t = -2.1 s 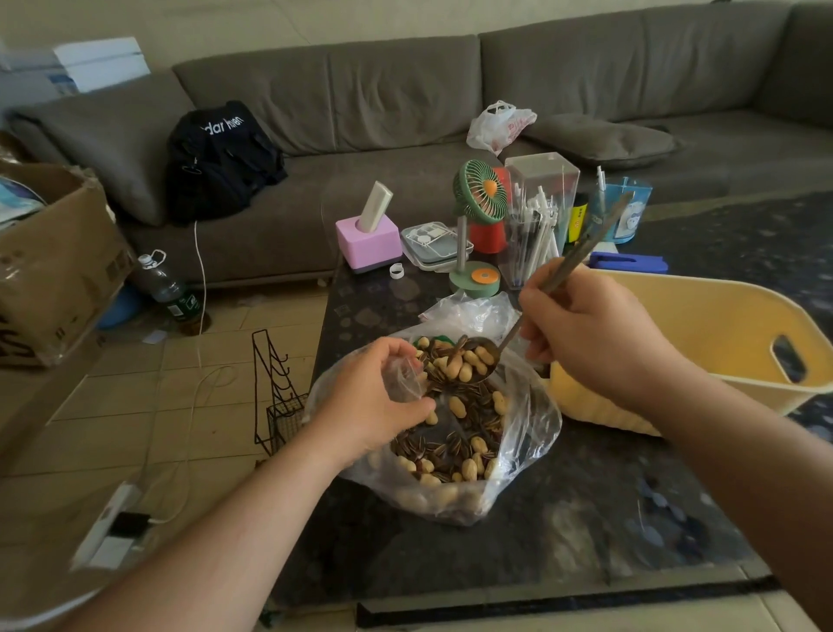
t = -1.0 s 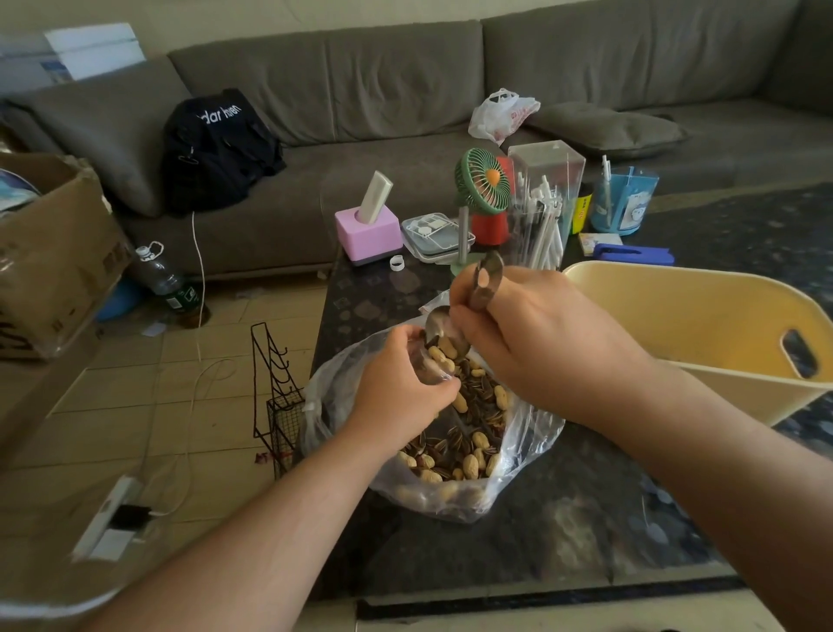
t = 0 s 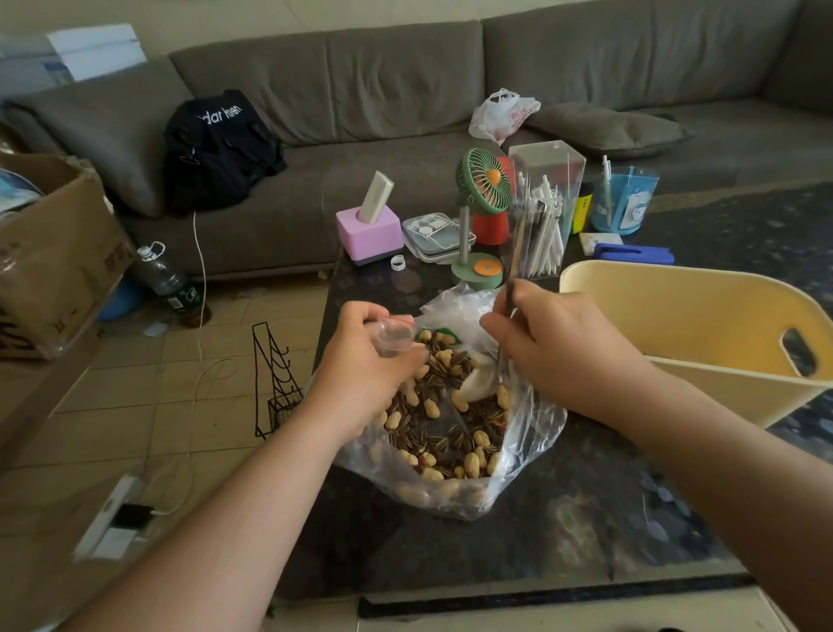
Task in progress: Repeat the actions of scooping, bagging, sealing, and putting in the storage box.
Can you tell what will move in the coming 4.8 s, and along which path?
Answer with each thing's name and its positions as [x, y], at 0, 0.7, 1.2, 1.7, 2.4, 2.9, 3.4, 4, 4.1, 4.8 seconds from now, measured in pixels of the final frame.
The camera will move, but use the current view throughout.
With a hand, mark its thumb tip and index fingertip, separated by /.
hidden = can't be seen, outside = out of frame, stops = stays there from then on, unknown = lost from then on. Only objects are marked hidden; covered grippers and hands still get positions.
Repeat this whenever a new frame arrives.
long metal spoon: [505, 319] [467, 392] [465, 393] [482, 389] [556, 299] [521, 291] [457, 353] [482, 354] [482, 360] [513, 333]
small clear zip bag: [396, 347] [391, 378] [400, 396] [391, 363] [411, 388] [426, 376] [420, 382] [420, 376] [419, 377] [411, 398]
left hand: [422, 355]/[387, 322] [414, 388]/[382, 330] [425, 401]/[401, 350] [424, 365]/[385, 326] [447, 404]/[431, 386] [449, 397]/[422, 333] [449, 389]/[406, 312] [441, 386]/[402, 313] [442, 387]/[404, 309] [433, 381]/[431, 378]
right hand: [483, 313]/[498, 319] [460, 390]/[469, 396] [437, 411]/[448, 419] [478, 376]/[471, 389] [538, 288]/[534, 307] [502, 288]/[505, 303] [459, 370]/[454, 352] [477, 360]/[467, 336] [478, 366]/[460, 344] [491, 352]/[502, 366]

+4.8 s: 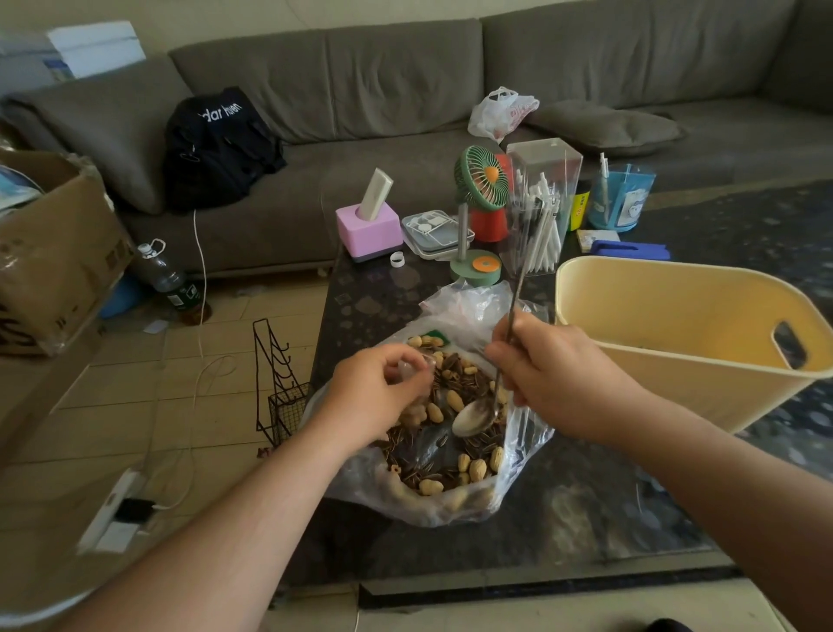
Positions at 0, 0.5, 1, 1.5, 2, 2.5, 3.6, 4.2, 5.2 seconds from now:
long metal spoon: [510, 326] [481, 363] [496, 347] [541, 309] [547, 293] [506, 310] [490, 404] [496, 449] [496, 449]
small clear zip bag: [410, 391] [403, 360] [404, 356] [420, 380] [424, 382] [427, 370] [416, 373] [440, 371] [439, 384]
left hand: [431, 374]/[430, 371] [406, 328]/[401, 341] [425, 347]/[387, 297] [443, 388]/[438, 380] [446, 379]/[438, 365] [451, 386]/[420, 322] [418, 347]/[415, 347] [411, 345]/[424, 332] [445, 368]/[446, 361]
right hand: [488, 344]/[499, 359] [473, 354]/[475, 363] [488, 342]/[485, 355] [526, 304]/[528, 326] [534, 285]/[534, 307] [491, 314]/[493, 320] [508, 429]/[471, 410] [443, 365]/[450, 335] [444, 377]/[431, 363]

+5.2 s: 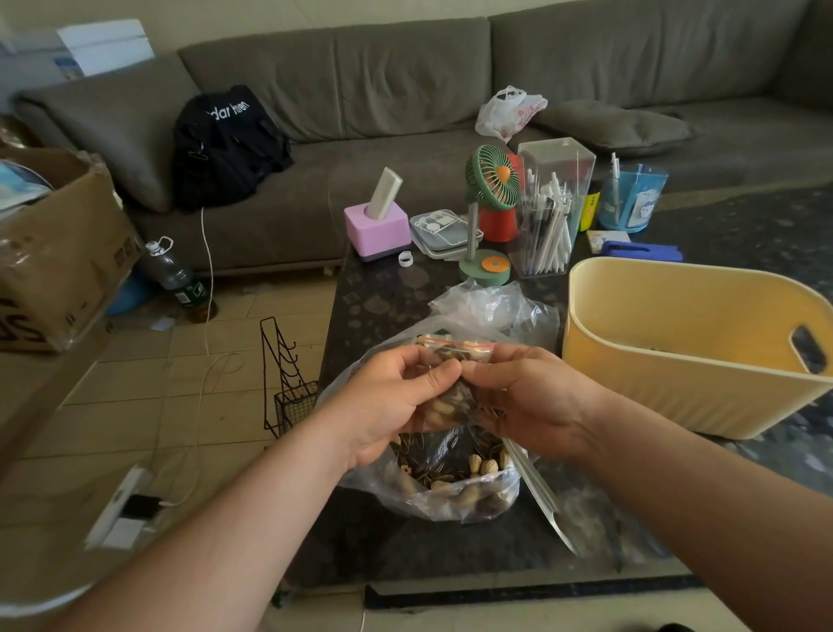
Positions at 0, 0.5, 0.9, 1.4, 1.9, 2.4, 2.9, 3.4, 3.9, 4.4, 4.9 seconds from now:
small clear zip bag: [452, 384] [448, 400] [449, 407] [446, 395] [443, 383] [444, 387] [440, 406] [446, 356] [454, 352] [454, 361] [448, 366]
left hand: [458, 369]/[458, 361] [439, 386]/[450, 373] [440, 400]/[451, 386] [436, 379]/[434, 362] [428, 363]/[430, 345] [451, 370]/[453, 349] [448, 362]/[434, 346] [460, 367]/[458, 347] [459, 385]/[454, 338] [455, 359]/[453, 342] [419, 333]/[426, 330]
right hand: [457, 378]/[443, 363] [456, 373]/[445, 378] [451, 382]/[439, 385] [459, 379]/[456, 372] [462, 367]/[461, 362] [459, 359]/[461, 365] [444, 382]/[452, 393] [457, 347]/[454, 353] [457, 361]/[456, 345] [478, 326]/[475, 335] [474, 337]/[471, 345]

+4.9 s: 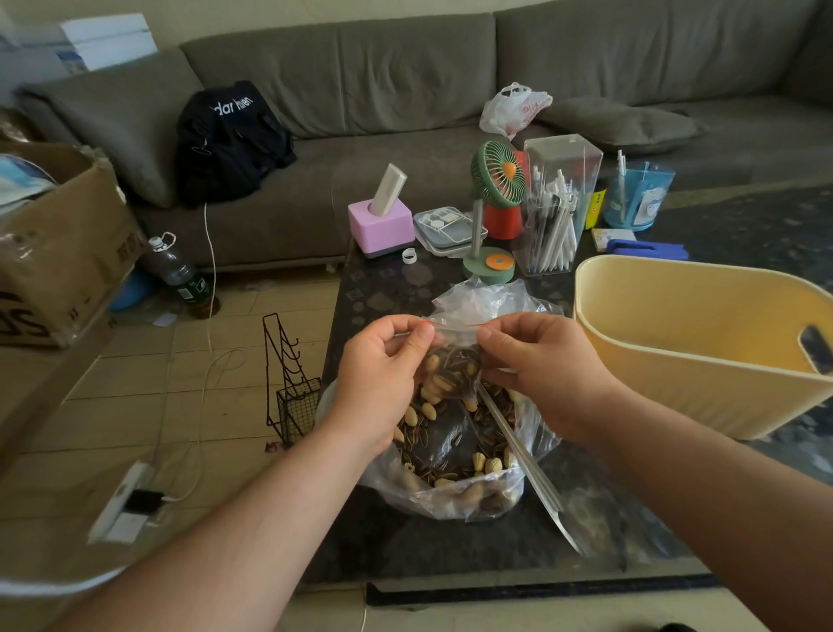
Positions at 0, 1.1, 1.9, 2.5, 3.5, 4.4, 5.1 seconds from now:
left hand: [424, 330]/[431, 328] [444, 334]/[453, 332] [449, 339]/[459, 336] [443, 338]/[452, 336] [428, 335]/[437, 330] [440, 322]/[444, 305] [452, 338]/[449, 311]
right hand: [479, 335]/[476, 342] [474, 336]/[476, 342] [464, 341]/[463, 345] [470, 342]/[482, 350] [476, 338]/[482, 336] [463, 359]/[467, 355] [454, 350]/[453, 336]

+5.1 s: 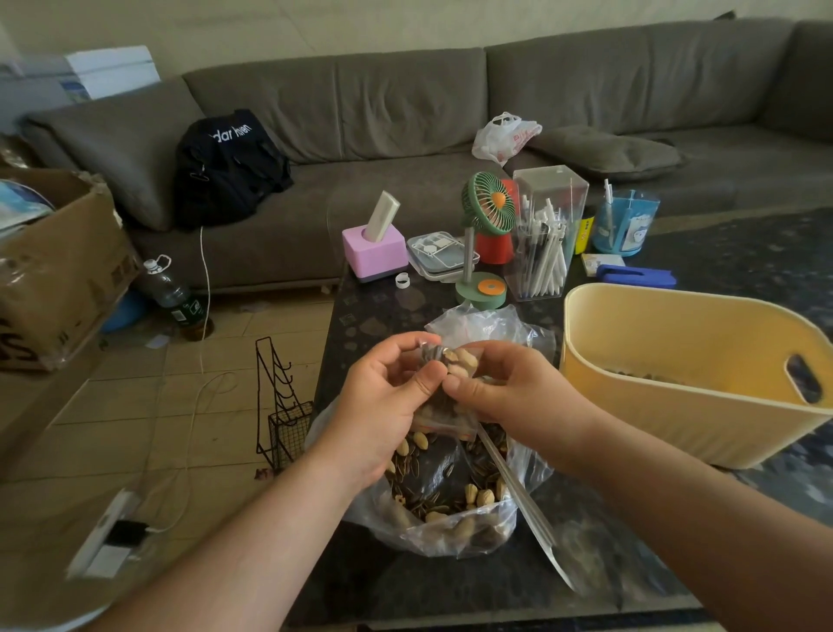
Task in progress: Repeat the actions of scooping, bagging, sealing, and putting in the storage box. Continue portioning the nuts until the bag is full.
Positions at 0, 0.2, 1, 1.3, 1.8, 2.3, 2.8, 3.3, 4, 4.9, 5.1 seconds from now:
small clear zip bag: [448, 387] [451, 395] [457, 391] [457, 392] [460, 397] [465, 386] [555, 297] [706, 380] [702, 414] stops
yellow plastic storage box: [694, 371] [694, 371] [694, 371] [694, 371] [694, 371] [694, 371] [694, 371] [688, 375] [699, 388] [694, 380] [692, 380]
left hand: [442, 368]/[439, 341] [449, 373]/[449, 351] [455, 403]/[456, 368] [457, 394]/[458, 366] [456, 391]/[454, 365] [449, 367]/[456, 352] [513, 291]/[515, 291] [576, 340]/[596, 327] [573, 361]/[589, 316] [575, 352]/[594, 314] [575, 351]/[592, 313]
right hand: [444, 380]/[443, 365] [449, 370]/[453, 371] [458, 376]/[458, 377] [465, 359]/[455, 378] [464, 355]/[461, 363] [476, 352]/[459, 370] [563, 274]/[548, 277] [693, 367]/[700, 371] [695, 425]/[692, 413] [722, 417]/[693, 428] [720, 407]/[696, 415]

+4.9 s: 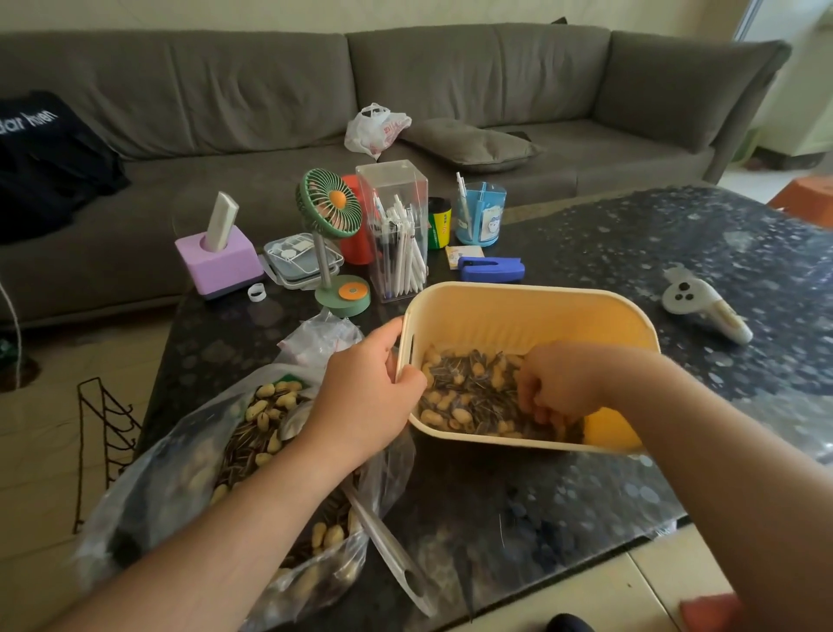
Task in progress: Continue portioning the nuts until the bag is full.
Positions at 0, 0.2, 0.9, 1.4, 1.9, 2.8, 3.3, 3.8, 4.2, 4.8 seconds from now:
small clear zip bag: [531, 401] [532, 400] [484, 375] hidden hidden hidden hidden hidden hidden hidden
small clear zip bag: hidden hidden hidden hidden [316, 351] [308, 361] [286, 368] [264, 413] [268, 416] [277, 424]
left hand: [411, 361]/[428, 317] [412, 359]/[426, 316] [411, 333]/[417, 320] [237, 343]/[249, 325] [261, 380]/[281, 358] [259, 360]/[273, 345] [255, 368]/[246, 335] [244, 427]/[257, 395] [297, 460]/[268, 355] [297, 468]/[290, 385]
right hand: [553, 399]/[532, 414] [551, 390]/[534, 400] [464, 329]/[446, 334] [349, 319]/[315, 284] [350, 411]/[331, 410] [336, 404]/[309, 386] [242, 386]/[253, 356] [285, 421]/[264, 408] [277, 423]/[262, 407] [279, 403]/[298, 418]

